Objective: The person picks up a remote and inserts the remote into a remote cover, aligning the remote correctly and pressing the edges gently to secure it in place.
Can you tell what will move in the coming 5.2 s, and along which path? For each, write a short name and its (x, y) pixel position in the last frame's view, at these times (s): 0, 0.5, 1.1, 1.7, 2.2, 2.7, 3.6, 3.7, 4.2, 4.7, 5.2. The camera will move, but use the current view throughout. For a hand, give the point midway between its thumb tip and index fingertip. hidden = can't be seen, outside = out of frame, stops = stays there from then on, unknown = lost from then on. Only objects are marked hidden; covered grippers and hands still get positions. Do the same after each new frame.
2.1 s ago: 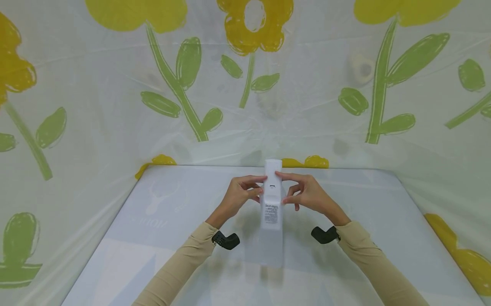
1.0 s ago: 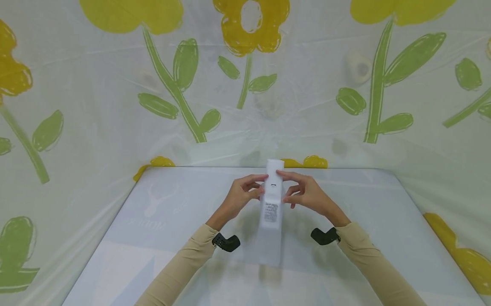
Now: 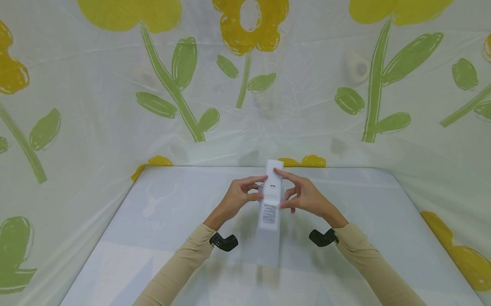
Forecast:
white remote control: (272, 195) (272, 195) (270, 197) (270, 197) (271, 199) (271, 199) (272, 202) stops
left hand: (264, 187) (264, 188) (262, 189) (263, 189) (264, 188) (264, 190) (262, 196) stops

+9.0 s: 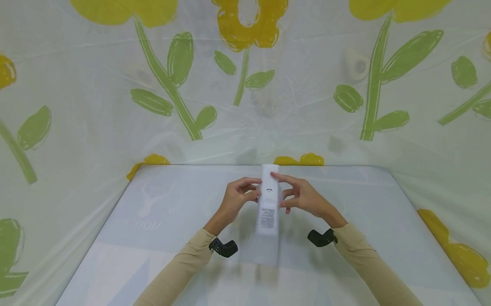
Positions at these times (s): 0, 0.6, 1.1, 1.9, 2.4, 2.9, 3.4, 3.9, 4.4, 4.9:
white remote control: (269, 199) (271, 201) (270, 201) (268, 201) (269, 200) (277, 204) (275, 205) (278, 208) (271, 205) (268, 202)
translucent remote cover: (268, 227) (270, 228) (269, 228) (265, 227) (268, 226) (279, 228) (276, 230) (279, 232) (272, 228) (267, 225)
right hand: (274, 190) (276, 191) (276, 191) (274, 191) (276, 188) (279, 182) (279, 179) (279, 180) (280, 190) (278, 204)

